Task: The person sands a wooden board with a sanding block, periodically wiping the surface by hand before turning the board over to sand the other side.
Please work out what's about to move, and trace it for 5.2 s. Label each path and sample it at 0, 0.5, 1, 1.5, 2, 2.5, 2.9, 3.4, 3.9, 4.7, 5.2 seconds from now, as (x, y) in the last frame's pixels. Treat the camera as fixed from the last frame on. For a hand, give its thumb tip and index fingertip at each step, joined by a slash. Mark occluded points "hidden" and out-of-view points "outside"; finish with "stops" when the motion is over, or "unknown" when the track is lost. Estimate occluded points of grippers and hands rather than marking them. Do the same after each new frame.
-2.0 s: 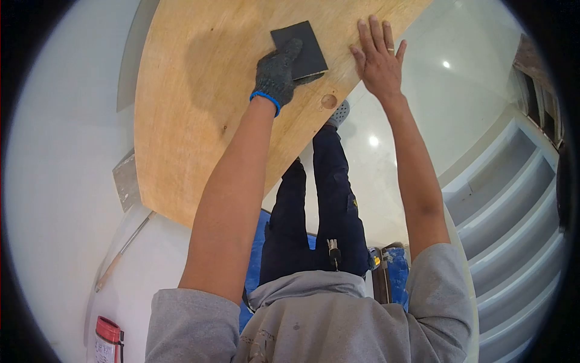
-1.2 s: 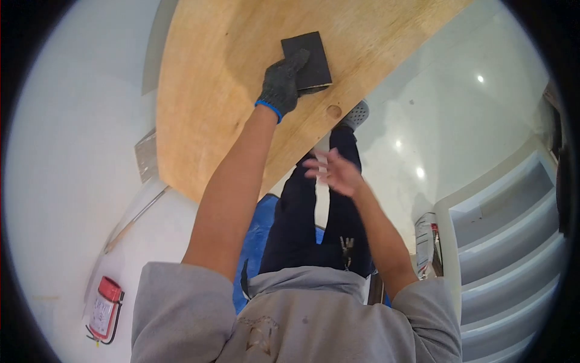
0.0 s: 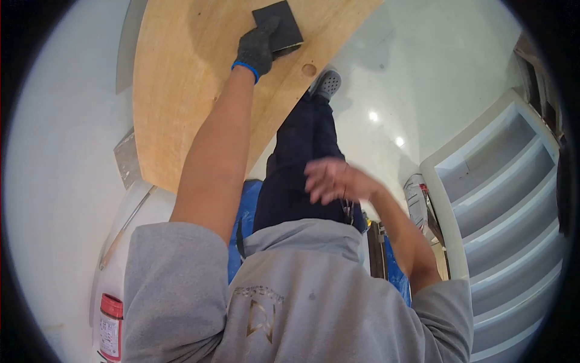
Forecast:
black sanding block: (278, 27) (278, 30) (279, 32) (304, 66) outside hidden hidden hidden outside hidden hidden
left hand: (275, 20)/(279, 21) (276, 22)/(278, 22) (276, 22)/(286, 28) (288, 70)/(312, 52) outside outside outside outside outside outside unknown
right hand: (330, 165)/(312, 163) (378, 95)/(379, 84) (332, 60)/(316, 24) (326, 50)/(294, 30) outside unknown

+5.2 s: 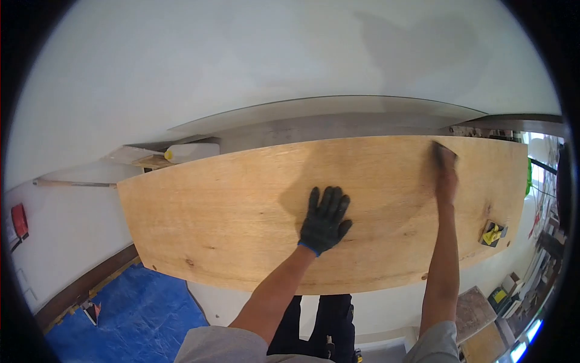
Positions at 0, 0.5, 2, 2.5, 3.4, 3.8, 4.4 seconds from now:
black sanding block: (444, 154) (406, 152) (239, 183) (222, 192) (314, 157) (412, 173) (415, 199)
right hand: (424, 158)/(425, 145) (391, 155)/(392, 144) (249, 188)/(239, 175) (234, 199)/(222, 188) (309, 173)/(318, 157) (394, 174)/(398, 159) (395, 205)/(404, 188)

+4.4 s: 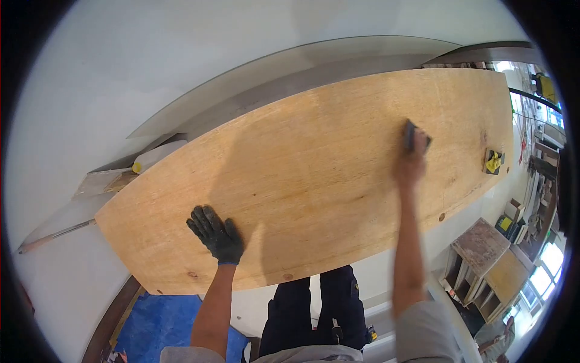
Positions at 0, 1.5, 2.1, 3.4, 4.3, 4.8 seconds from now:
black sanding block: (416, 138) (428, 122) (466, 157) (337, 167) (450, 196) (412, 219)
right hand: (396, 149)/(401, 128) (412, 136)/(411, 117) (451, 164)/(452, 149) (344, 185)/(349, 166) (434, 198)/(436, 185) (408, 223)/(406, 213)

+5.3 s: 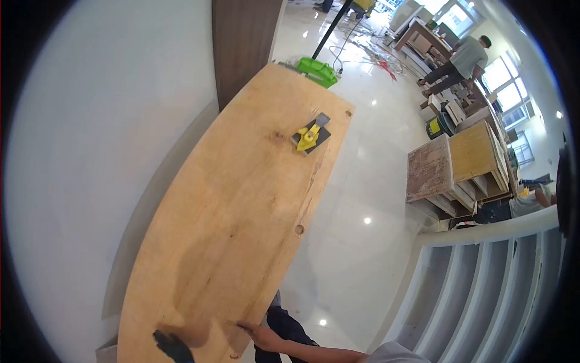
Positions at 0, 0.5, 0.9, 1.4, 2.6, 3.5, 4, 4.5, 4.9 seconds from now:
black sanding block: (245, 328) (237, 308) (175, 287) (180, 266) (168, 327) (128, 325) (127, 354) (125, 345) (141, 271)
left hand: (174, 336)/(160, 331) (252, 318)/(238, 301) (182, 293)/(173, 284) (190, 268)/(180, 258) (178, 322)/(167, 314) (134, 321)/(125, 314) (134, 353)/(127, 344) (133, 343)/(125, 335) (145, 277)/(138, 269)
right hand: (245, 324)/(246, 312) (234, 312)/(235, 304) (241, 287)/(240, 267) (245, 283)/(243, 264) (247, 278)/(244, 259) (172, 290)/(165, 273) stops

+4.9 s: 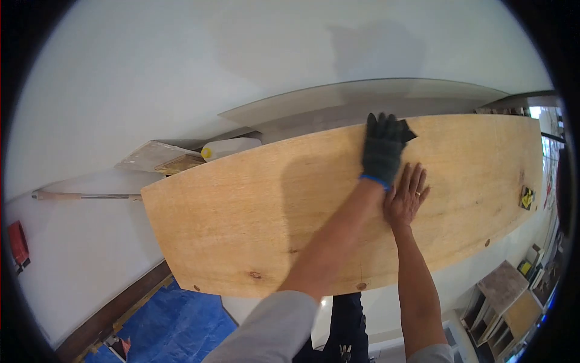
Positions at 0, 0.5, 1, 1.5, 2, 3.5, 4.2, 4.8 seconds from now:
black sanding block: (398, 133) (390, 125) (383, 132) (264, 170) (241, 197) (291, 176) (255, 214) (276, 206)
left hand: (393, 142)/(397, 128) (384, 135)/(390, 126) (378, 141)/(382, 127) (269, 178)/(263, 162) (249, 199)/(245, 187) (291, 183)/(301, 168) (264, 215)/(271, 204) (274, 211)/(279, 197)

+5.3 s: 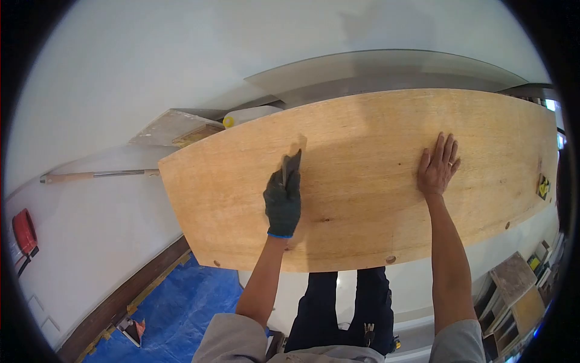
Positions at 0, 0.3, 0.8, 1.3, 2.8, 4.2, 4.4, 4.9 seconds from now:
black sanding block: (290, 166) (320, 167) (311, 158) (306, 150) (332, 157) (340, 216) (249, 241) (227, 266)
left hand: (301, 175)/(298, 164) (321, 163)/(320, 158) (310, 164)/(285, 144) (301, 155)/(288, 137) (341, 166)/(347, 154) (327, 218)/(331, 204) (269, 242)/(261, 231) (243, 266)/(239, 258)

